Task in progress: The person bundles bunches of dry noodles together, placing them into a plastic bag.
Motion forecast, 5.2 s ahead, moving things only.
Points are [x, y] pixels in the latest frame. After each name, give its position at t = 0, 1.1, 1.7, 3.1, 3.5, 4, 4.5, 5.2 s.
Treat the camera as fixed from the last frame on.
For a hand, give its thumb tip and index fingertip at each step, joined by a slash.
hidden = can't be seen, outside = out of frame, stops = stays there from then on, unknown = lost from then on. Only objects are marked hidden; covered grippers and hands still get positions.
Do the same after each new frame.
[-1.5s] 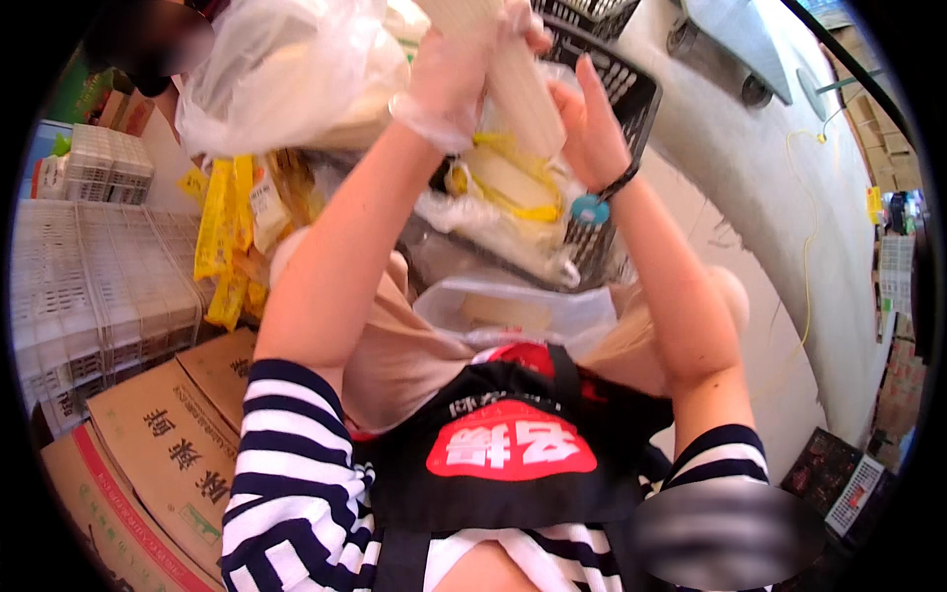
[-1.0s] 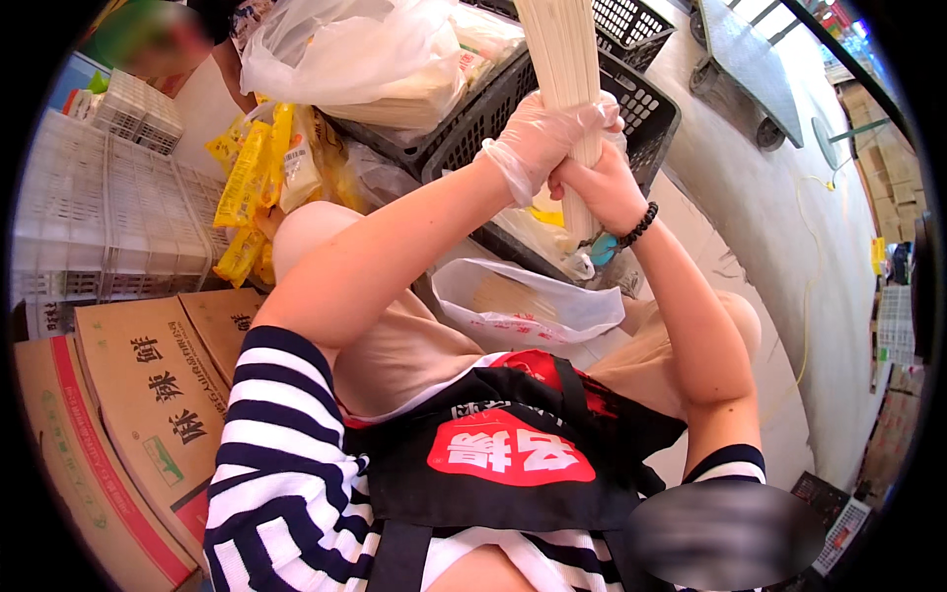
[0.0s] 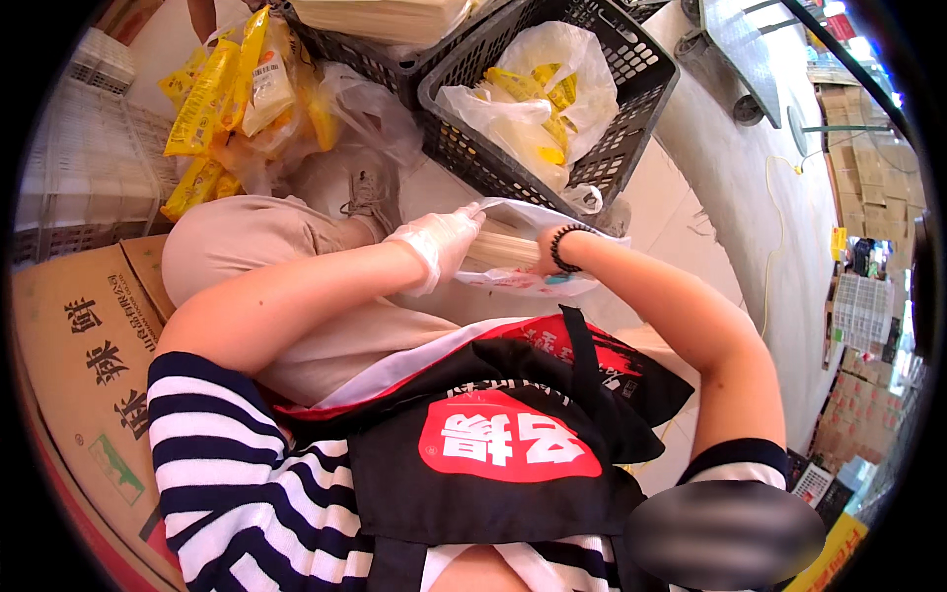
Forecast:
bundle of dry noodles: [506, 249] [485, 225] [494, 228] stops
white plastic bag with red print: [525, 252] [507, 232] [522, 238] [498, 227] [521, 225] [522, 231] stops
left hand: [445, 245]/[474, 218] [416, 217]/[432, 186] [450, 209]/[454, 198] [425, 187]/[423, 176] [432, 202]/[437, 192] [440, 204]/[435, 198] [449, 207]/[437, 200] [450, 207]/[438, 197]
right hand: [538, 277]/[555, 267] [539, 269]/[537, 230] [545, 321]/[551, 295] [563, 277]/[571, 285] [632, 122]/[637, 68] [753, 80]/[781, 69] [762, 84]/[788, 80] [758, 86]/[786, 77]

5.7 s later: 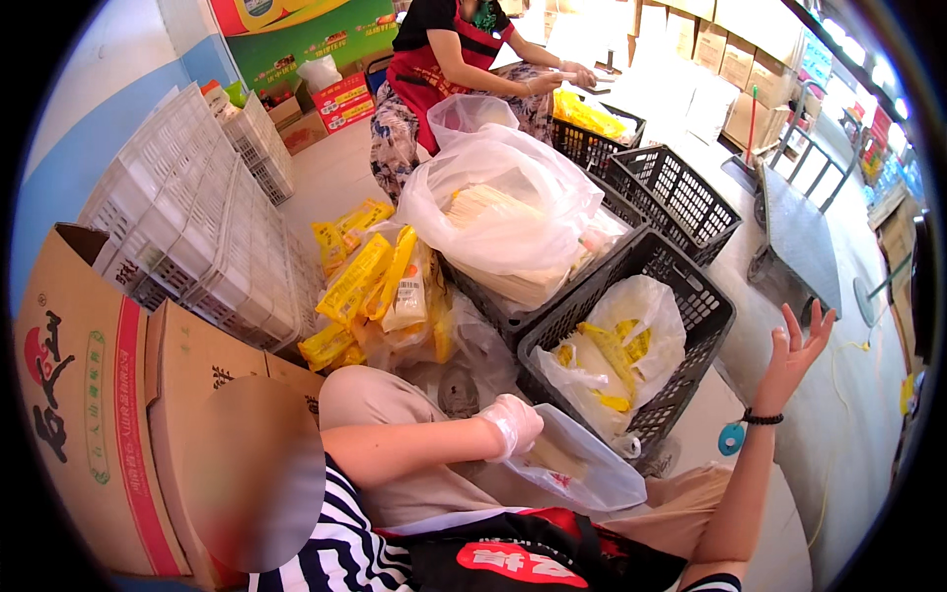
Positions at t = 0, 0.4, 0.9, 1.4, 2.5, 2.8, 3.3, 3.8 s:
left hand: [524, 437]/[518, 428] [526, 436]/[521, 427] [527, 440]/[523, 429] [526, 440]/[520, 434] [533, 441]/[533, 425] [528, 448]/[530, 426] [537, 436]/[552, 408] [535, 441]/[553, 408]
right hand: [787, 330]/[826, 309] [773, 331]/[811, 306] [768, 334]/[806, 303] [787, 329]/[814, 309] [782, 335]/[808, 308] [732, 329]/[753, 293] [676, 376]/[676, 360] [599, 385]/[612, 371]

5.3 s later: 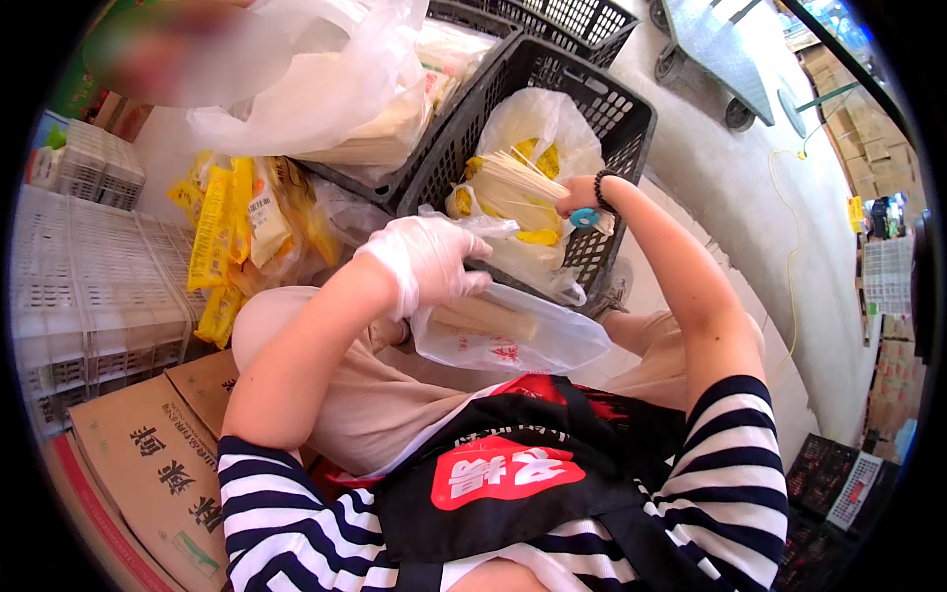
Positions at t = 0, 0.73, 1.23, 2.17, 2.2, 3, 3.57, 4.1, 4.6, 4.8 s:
bundle of dry noodles: [536, 185] [524, 121] [506, 28] [485, 20] [489, 23] [509, 39] [538, 59] [541, 64] [524, 98] [521, 105]
left hand: [480, 282]/[477, 251] [537, 77]/[553, 82] [581, 7]/[572, 12] [561, 8]/[556, 2] [565, 8]/[560, 2] [555, 37]/[546, 47] [572, 71]/[568, 47] [567, 80]/[561, 60] [546, 78]/[555, 71] [545, 71]/[553, 71]
right hand: [562, 216]/[570, 213] [524, 167]/[512, 163] [566, 112]/[526, 97] [564, 117]/[538, 92] [565, 117]/[539, 93] [510, 149]/[510, 130] [528, 151]/[520, 142] [523, 162]/[516, 150] [512, 179]/[504, 174] [509, 189]/[503, 182]

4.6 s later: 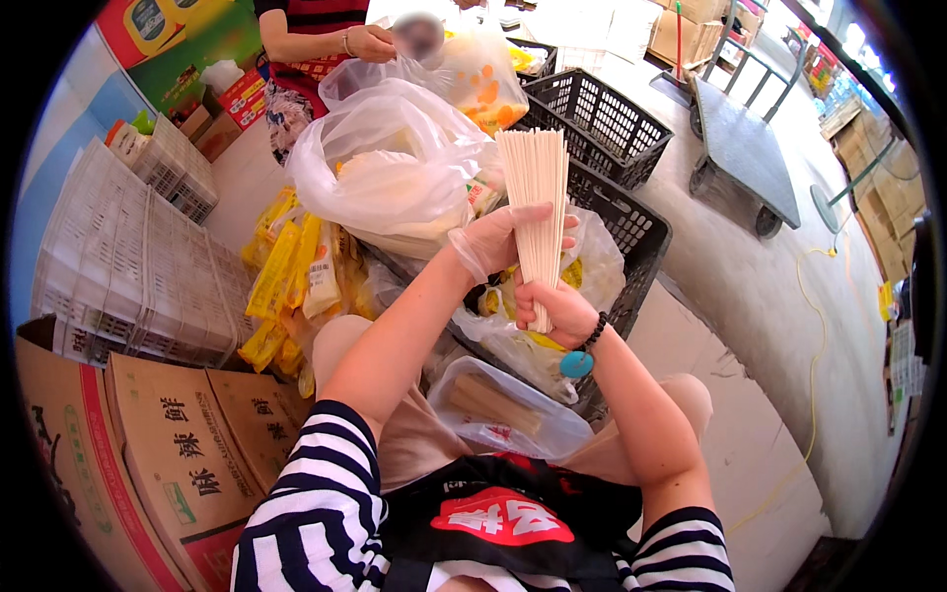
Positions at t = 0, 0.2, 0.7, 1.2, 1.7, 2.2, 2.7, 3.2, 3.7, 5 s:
bundle of dry noodles: [536, 225] [532, 231] [538, 240] [525, 226] [563, 230] [524, 216] [516, 199] [481, 187] [562, 299] [527, 208]
single dry noodle strand: hidden hidden hidden hidden hidden hidden [566, 342] [581, 301] [598, 267] hidden
left hand: [549, 211]/[565, 202] [548, 206]/[563, 202] [566, 210]/[558, 224] [551, 196]/[542, 213] [587, 234]/[583, 230] [540, 182]/[539, 201] [521, 147]/[524, 163] [487, 138]/[488, 155] [596, 261]/[595, 281] [551, 187]/[549, 198]
right hand: [519, 289]/[515, 285] [515, 297]/[513, 291] [525, 307]/[521, 296] [556, 265]/[524, 279] [560, 265]/[540, 253] [576, 240]/[529, 253] [586, 250]/[528, 264] [591, 306]/[583, 321] [614, 241]/[602, 240] [568, 269]/[538, 259]

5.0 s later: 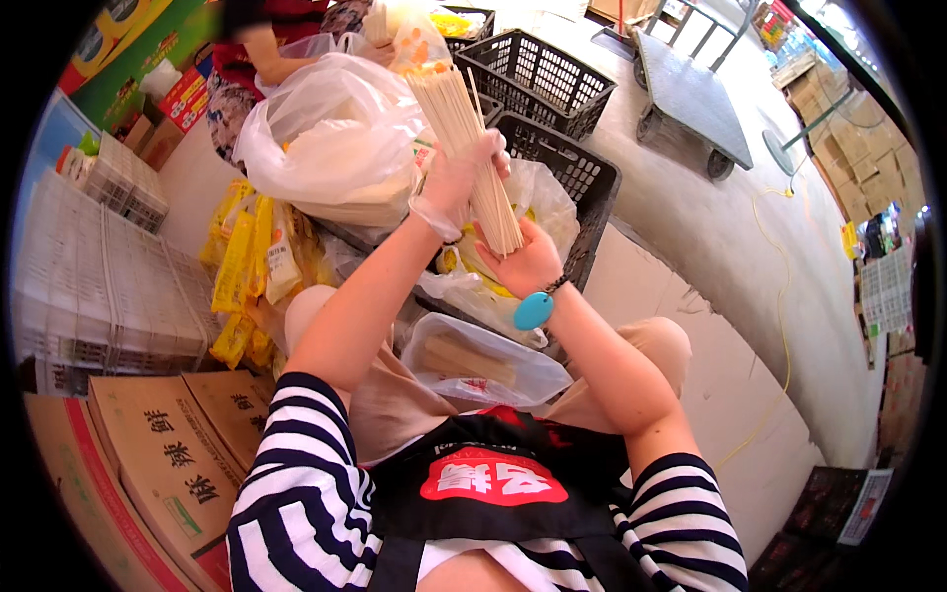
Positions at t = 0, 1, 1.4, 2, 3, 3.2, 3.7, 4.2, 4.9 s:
bundle of dry noodles: [473, 160] [524, 350] [459, 370] [462, 361] hidden hidden hidden hidden hidden
left hand: [494, 135]/[494, 146] [450, 386]/[455, 345] [423, 422]/[419, 422] [427, 425]/[425, 426] [474, 373]/[486, 356] [475, 374]/[485, 357] [475, 387]/[483, 369] [481, 384]/[474, 380] [471, 386]/[478, 372]
right hand: [521, 216]/[490, 209] [588, 371]/[596, 369] [510, 380]/[528, 372] [490, 382]/[496, 359] [501, 282]/[509, 265] [503, 277]/[507, 267] [496, 287]/[501, 268] [503, 287]/[510, 278] [502, 282]/[510, 272]

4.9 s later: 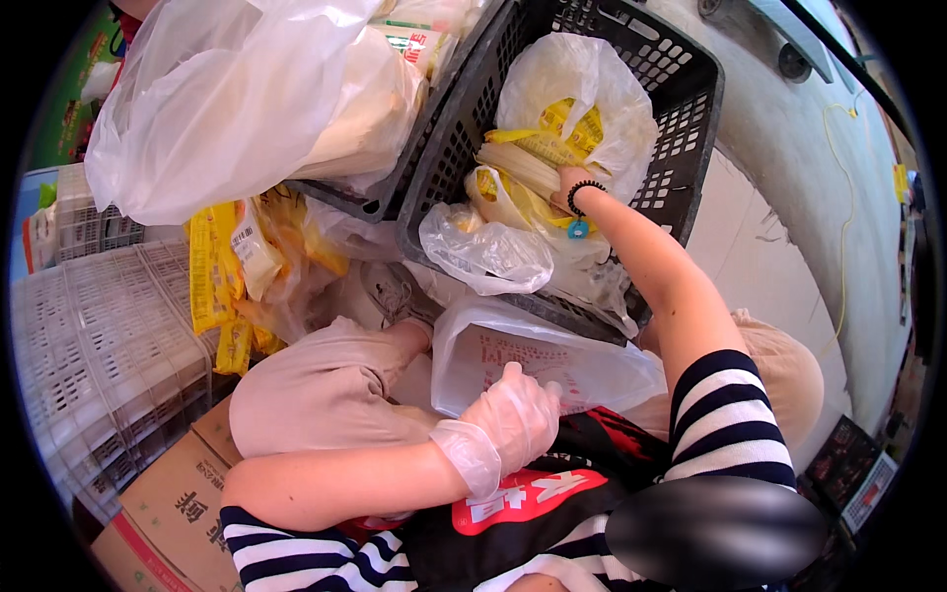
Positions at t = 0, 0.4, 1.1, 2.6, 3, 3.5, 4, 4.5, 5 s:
bundle of dry noodles: [530, 170] [529, 168] [579, 167] [509, 79] [518, 58] [538, 69] [589, 142] [583, 142] [532, 189]
left hand: [534, 412]/[541, 389] [528, 412]/[533, 394] [571, 327]/[564, 295] [690, 83]/[655, 121] [673, 110]/[646, 124] [634, 112]/[625, 100] [640, 148]/[633, 95] [631, 155]/[619, 101] [590, 80]/[567, 126]
right hand: [553, 197]/[561, 180] [554, 190]/[560, 180] [608, 194]/[625, 198] [594, 154]/[545, 136] [597, 149]/[552, 116] [529, 238]/[520, 228] [561, 289]/[540, 292] [554, 295]/[533, 292] [534, 331]/[504, 297]

